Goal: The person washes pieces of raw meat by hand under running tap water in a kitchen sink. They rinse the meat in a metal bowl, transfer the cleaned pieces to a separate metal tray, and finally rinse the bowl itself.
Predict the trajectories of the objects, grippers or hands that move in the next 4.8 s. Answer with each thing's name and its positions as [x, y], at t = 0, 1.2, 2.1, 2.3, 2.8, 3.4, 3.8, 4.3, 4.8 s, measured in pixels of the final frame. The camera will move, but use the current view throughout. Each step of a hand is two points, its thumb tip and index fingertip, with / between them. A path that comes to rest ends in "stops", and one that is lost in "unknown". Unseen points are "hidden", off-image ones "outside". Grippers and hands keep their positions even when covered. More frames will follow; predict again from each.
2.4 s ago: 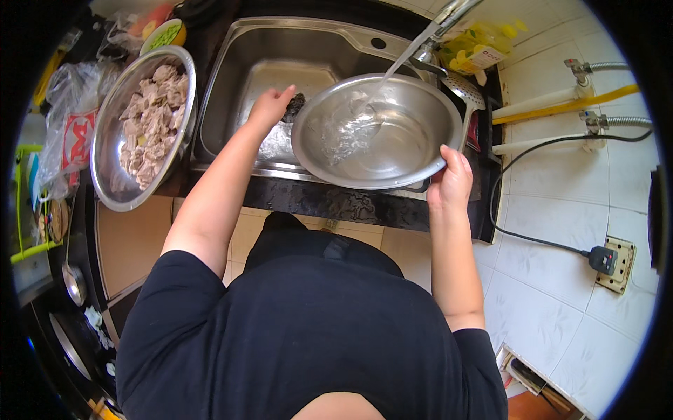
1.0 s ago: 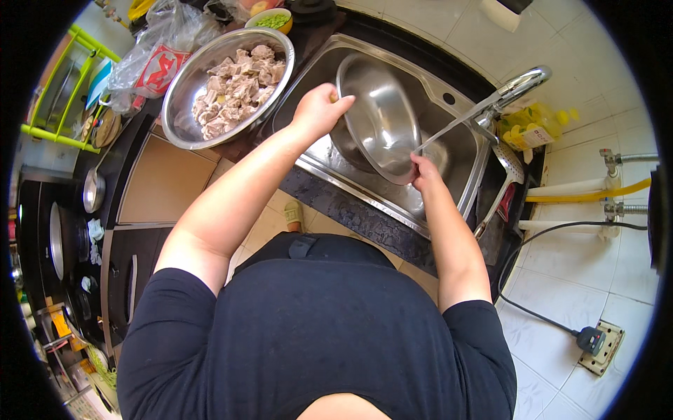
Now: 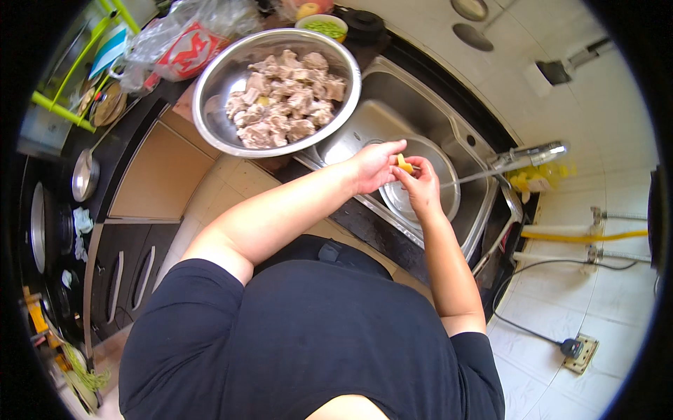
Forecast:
large steel basin: [277, 92] [277, 92] [277, 92] [277, 92] [277, 92] [277, 92] [277, 92] [277, 92] [308, 108]
pile of meat pieces: [284, 98] [284, 98] [284, 98] [284, 98] [284, 98] [284, 98] [284, 98] [284, 98] [315, 109]
bunch of yellow ginger slices: [404, 164] hidden [262, 88] [230, 96] [88, 181] [45, 239] hidden hidden hidden
left hand: [403, 142]/[412, 153] [263, 94]/[264, 92] [247, 76]/[270, 73] [215, 90]/[229, 82] [82, 184]/[82, 180] [38, 235]/[35, 234] [74, 162]/[74, 160] [211, 101]/[220, 97] [235, 88]/[236, 84]
right hand: [396, 170]/[404, 161] [317, 78]/[317, 76] [248, 65]/[253, 64] [217, 64]/[219, 64] [113, 148]/[117, 148] [77, 198]/[82, 198] [102, 159]/[108, 158] [343, 110]/[344, 109] [380, 128]/[393, 123]

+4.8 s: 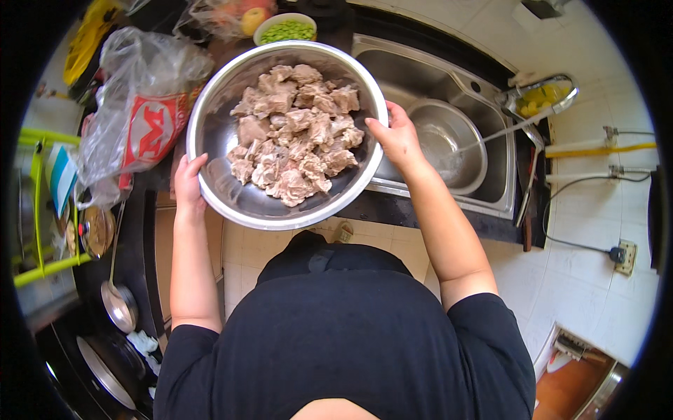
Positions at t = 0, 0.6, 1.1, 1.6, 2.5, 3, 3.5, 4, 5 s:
large steel basin: [287, 134] [294, 124] [374, 82] [395, 80] [393, 62] [423, 79] [416, 79] [413, 75] [387, 127]
pile of meat pieces: [294, 132] [294, 125] [396, 82] [406, 106] [400, 127] [424, 121] [431, 141] [431, 141] hidden
left hand: [204, 155]/[203, 150] [223, 95]/[214, 94] [343, 68]/[331, 69] [375, 78]/[365, 81] [378, 68]/[368, 71] [390, 85]/[385, 87] [381, 88]/[375, 90] [376, 82]/[367, 85] [299, 112]/[290, 106]
right hand: [369, 120]/[376, 106] [384, 150]/[380, 145] [393, 149]/[394, 152] [380, 141]/[380, 149] [392, 150]/[395, 133] [380, 142]/[375, 128] [381, 121]/[379, 102] [376, 136]/[378, 121] [456, 142]/[455, 139]

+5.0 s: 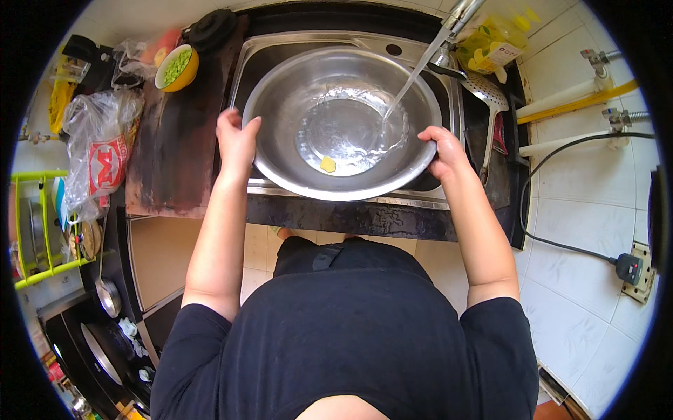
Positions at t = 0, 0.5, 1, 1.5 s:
large steel basin: [342, 124] [326, 141] [353, 136] [344, 135]
single yellow ginger slice: [328, 165] [296, 131] [258, 94] hidden
left hand: [251, 116]/[241, 110] [313, 195]/[328, 181] [260, 100]/[269, 93] [268, 143]/[264, 142]
right hand: [422, 133]/[421, 129] [400, 151]/[400, 147] [429, 153]/[420, 149] [421, 152]/[421, 150]

